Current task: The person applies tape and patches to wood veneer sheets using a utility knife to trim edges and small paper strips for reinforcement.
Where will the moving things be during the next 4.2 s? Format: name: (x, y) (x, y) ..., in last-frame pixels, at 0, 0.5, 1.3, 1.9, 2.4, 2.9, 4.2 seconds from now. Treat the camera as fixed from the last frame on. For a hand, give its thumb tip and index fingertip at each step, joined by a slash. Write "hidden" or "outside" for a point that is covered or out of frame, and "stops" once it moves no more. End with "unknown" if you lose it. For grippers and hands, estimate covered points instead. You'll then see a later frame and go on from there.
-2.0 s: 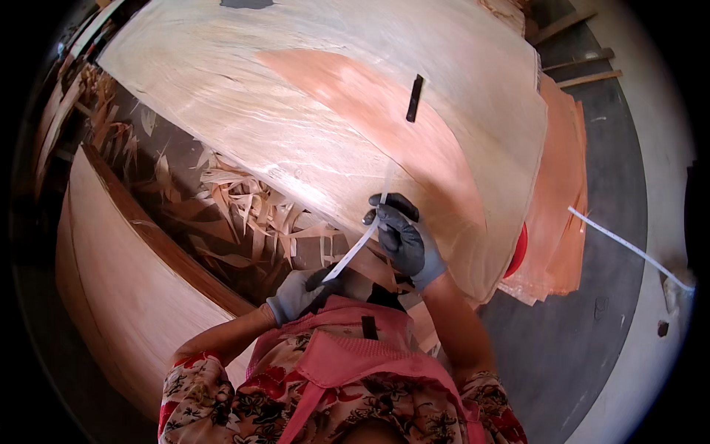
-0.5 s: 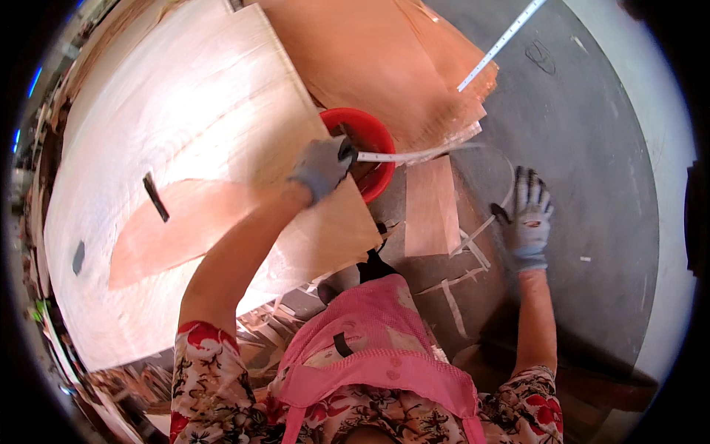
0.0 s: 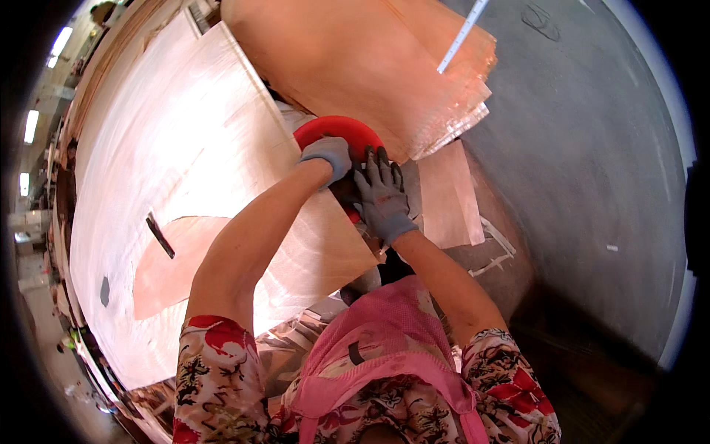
white perforated paper tape strip: hidden hidden (99, 390) (150, 381) (248, 349) (273, 259) (263, 310)
left hand: (344, 160)/(339, 158) (322, 142)/(329, 131) outside (253, 425)/(250, 418) (255, 371)/(255, 354) (271, 275)/(285, 277) (256, 317)/(261, 309)
right hand: (355, 200)/(358, 164) (364, 198)/(364, 160) (371, 164)/(357, 137) (268, 427)/(266, 416) (252, 355)/(253, 351) (248, 200)/(245, 173) (184, 294)/(166, 275)

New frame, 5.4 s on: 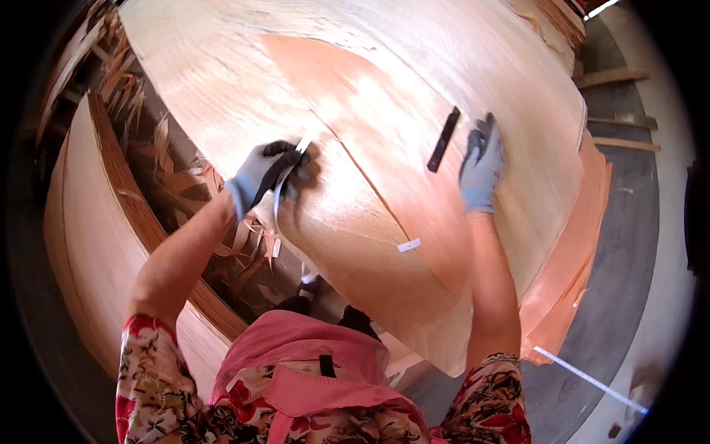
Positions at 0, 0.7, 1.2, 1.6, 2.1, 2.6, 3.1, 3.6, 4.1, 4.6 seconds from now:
white perforated paper tape strip: (282, 183) (351, 181) (329, 148) (340, 182) (235, 93) (245, 79) (267, 86) (285, 108) (257, 97) (289, 93)
left hand: (297, 153)/(305, 156) (336, 186)/(346, 187) (391, 91)/(389, 103) (376, 149)/(385, 161) (272, 41)/(270, 55) (240, 76)/(243, 87) (253, 87)/(258, 99) (263, 117)/(272, 120) (313, 58)/(312, 67) (353, 56)/(353, 67)
right hand: (470, 130)/(486, 113) (301, 86)/(318, 55) (401, 32)/(418, 20) (379, 49)/(395, 31) outside (249, 30)/(257, 10) outside (294, 13)/(308, 7) (328, 14)/outside (406, 11)/(426, 5)

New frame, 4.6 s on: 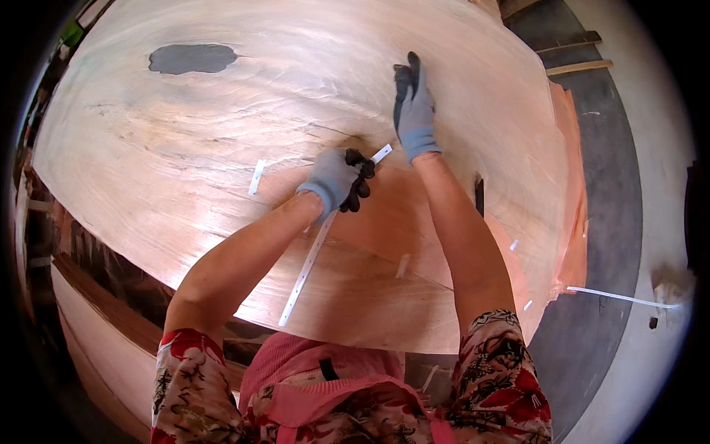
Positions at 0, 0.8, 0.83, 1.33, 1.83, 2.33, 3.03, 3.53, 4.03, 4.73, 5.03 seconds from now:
white perforated paper tape strip: (322, 235) (326, 319) (328, 322) (423, 318) (453, 297) (464, 294) (470, 290) stops
left hand: (367, 163)/(370, 173) (318, 343)/(320, 335) (319, 345)/(322, 337) (415, 327)/(411, 330) (448, 310)/(445, 310) (456, 303)/(455, 305) (459, 302)/(459, 300) stops
right hand: (396, 76)/(411, 57) (399, 144)/(425, 114) (421, 169)/(445, 141) (490, 332)/(517, 319) (463, 320)/(489, 302) (470, 315)/(489, 301) (471, 319)/(477, 311) (467, 315)/(471, 310) (482, 312)/(486, 305) (478, 310)/(482, 300) (490, 308)/(490, 300)

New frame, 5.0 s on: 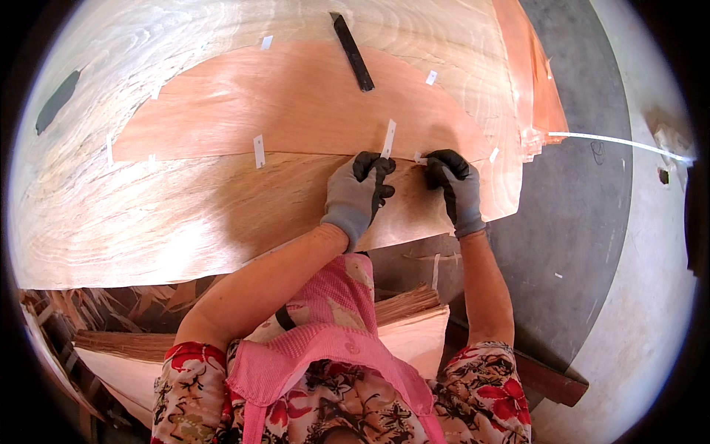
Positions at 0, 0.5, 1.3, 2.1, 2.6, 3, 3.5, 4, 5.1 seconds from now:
white perforated paper tape strip: (388, 142) (392, 147) (312, 235) (311, 238) (311, 190) (129, 273) (91, 251) (85, 223) (111, 335)
black utility knife: (352, 52) (352, 52) (352, 52) (352, 52) (361, 48) (372, 21) (124, 68) (90, 93) (90, 93)
left hand: (381, 162)/(385, 161) (381, 167)/(386, 165) (379, 167)/(387, 166) (387, 170)/(393, 169) (300, 210)/(313, 204) (130, 276)/(136, 271) (70, 221)/(78, 217) (59, 169)/(68, 166) (115, 337)/(117, 336)
right hand: (435, 165)/(430, 155) (448, 170)/(446, 150) (423, 191)/(421, 171) (428, 194)/(414, 176) (372, 56)/(381, 26) (386, 16)/(372, 15) (156, 62)/(152, 45) (72, 147)/(50, 135) (74, 151)/(66, 158)

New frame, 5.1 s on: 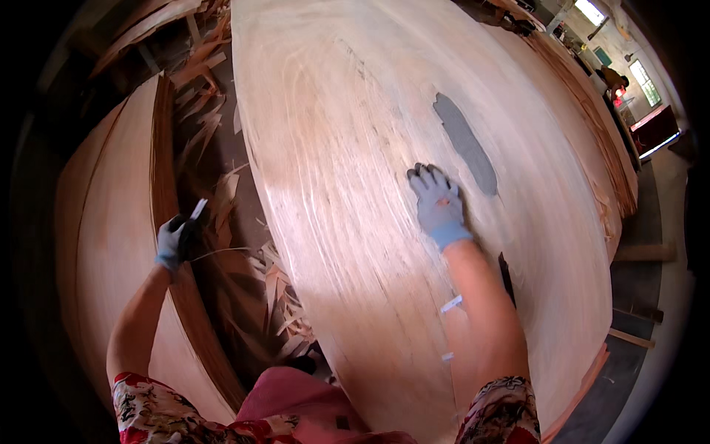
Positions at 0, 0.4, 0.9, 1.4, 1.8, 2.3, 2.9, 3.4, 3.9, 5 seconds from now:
white perforated paper tape strip: (196, 213) (220, 344) (227, 361) (207, 326) (198, 330) (197, 360) (201, 275) (271, 356) (265, 392) (297, 356)
black utility knife: (506, 277) (505, 272) (531, 279) (314, 208) (325, 175) (331, 181) (325, 174) (321, 184) (340, 188) hidden
left hand: (195, 221)/(198, 224) (212, 346)/(214, 349) (219, 367)/(223, 370) (195, 326)/(199, 328) (182, 328)/(186, 332) (174, 344)/(177, 353) (183, 274)/(187, 280) (151, 290)/(155, 287) (189, 259)/(202, 259) (260, 278)/(255, 285)
right hand: (423, 194)/(414, 174) (508, 264)/(521, 250) (535, 269)/(534, 257) (369, 201)/(368, 179) (365, 189)/(362, 166) (356, 198)/(356, 176) (352, 192)/(352, 173) (372, 190)/(362, 170) (382, 189)/(385, 169) (380, 187)/(395, 170)

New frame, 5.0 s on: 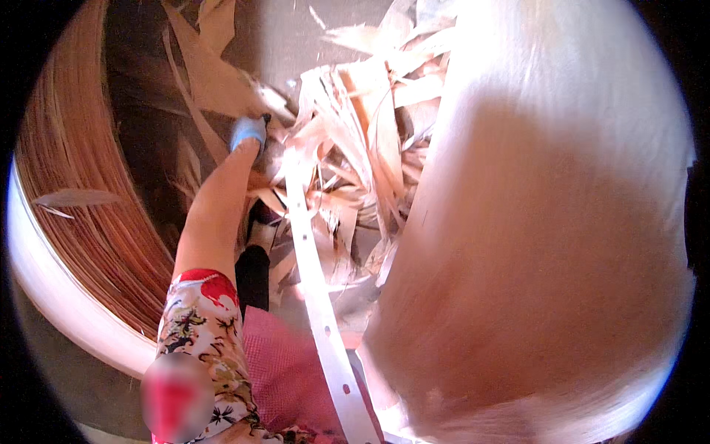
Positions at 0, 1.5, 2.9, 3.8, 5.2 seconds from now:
right hand: (639, 367)/(651, 349) (612, 361)/(629, 344) unknown

